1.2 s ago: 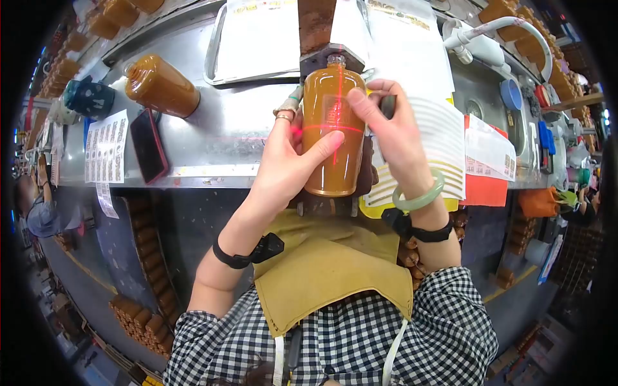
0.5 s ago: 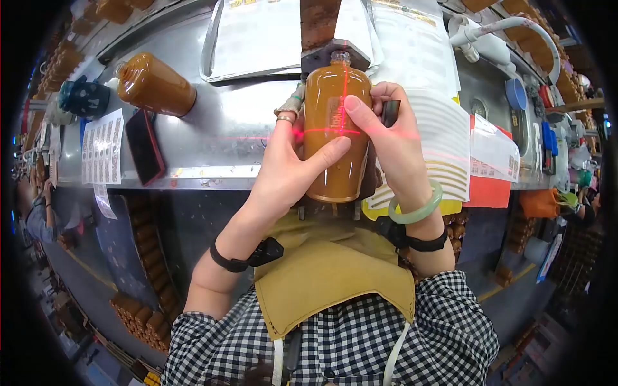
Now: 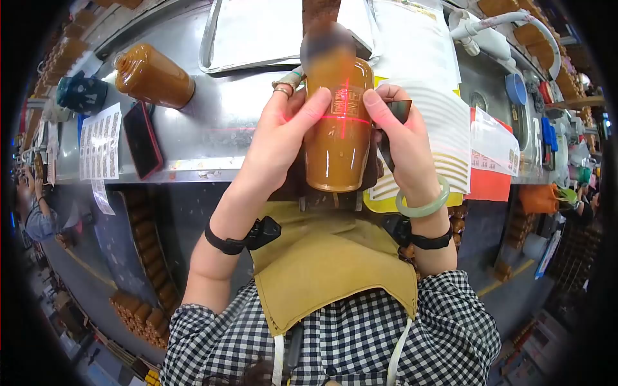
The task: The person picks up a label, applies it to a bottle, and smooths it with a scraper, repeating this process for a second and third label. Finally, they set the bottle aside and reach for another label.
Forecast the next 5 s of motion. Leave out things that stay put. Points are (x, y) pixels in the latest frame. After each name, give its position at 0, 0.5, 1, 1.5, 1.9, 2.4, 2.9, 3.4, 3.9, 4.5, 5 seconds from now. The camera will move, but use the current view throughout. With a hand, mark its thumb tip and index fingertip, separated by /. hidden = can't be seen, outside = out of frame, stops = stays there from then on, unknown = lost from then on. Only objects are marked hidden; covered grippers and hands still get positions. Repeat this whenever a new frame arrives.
dark flat scraper: (397, 118) (394, 112) (396, 114) (361, 177) (355, 178) (357, 175) (412, 137) (390, 99) (390, 98) (390, 103) (391, 97)
left hand: (325, 91)/(319, 72) (347, 130)/(318, 79) (340, 120)/(319, 80) (336, 120)/(318, 82) (338, 126)/(317, 82) (332, 116)/(320, 83) (261, 81)/(286, 74) (346, 125)/(315, 83) (349, 125)/(315, 81) (324, 106)/(316, 81) (350, 131)/(316, 83)
right hand: (371, 88)/(370, 91) (351, 98)/(369, 98) (358, 98)/(371, 96) (365, 157)/(363, 138) (357, 159)/(357, 140) (357, 158)/(359, 142) (429, 120)/(425, 104) (360, 88)/(368, 92) (353, 87)/(370, 91) (362, 82)/(367, 90) (358, 86)/(366, 89)

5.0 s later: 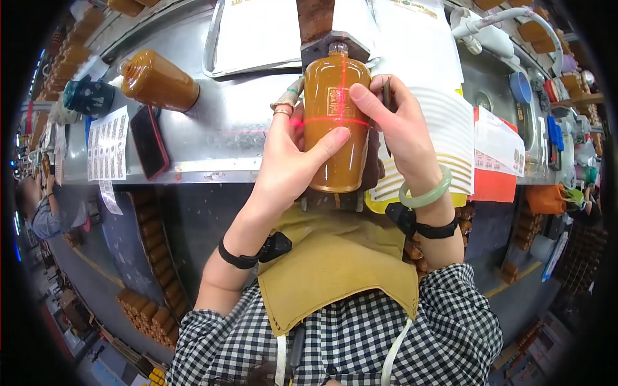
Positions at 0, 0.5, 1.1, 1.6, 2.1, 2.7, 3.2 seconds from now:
brown glazed bottle with gold label: (337, 122) (336, 123) (337, 121) (338, 119) (337, 118) (339, 122) (432, 223)
dark flat scraper: (387, 97) (334, 60) (356, 114) (364, 195) (381, 124) (396, 24) hidden
left hand: (347, 132)/(314, 85) (348, 136)/(313, 92) (337, 179)/(293, 112) (329, 176)/(295, 114) (329, 181)/(301, 119) (302, 151)/(301, 95) (424, 269)/(424, 181)
right hand: (354, 87)/(363, 90) (356, 67)/(315, 33) (373, 153)/(349, 139) (368, 190)/(347, 195) (339, 145)/(318, 125) (399, 34)/(396, 14) (487, 169)/(499, 154)

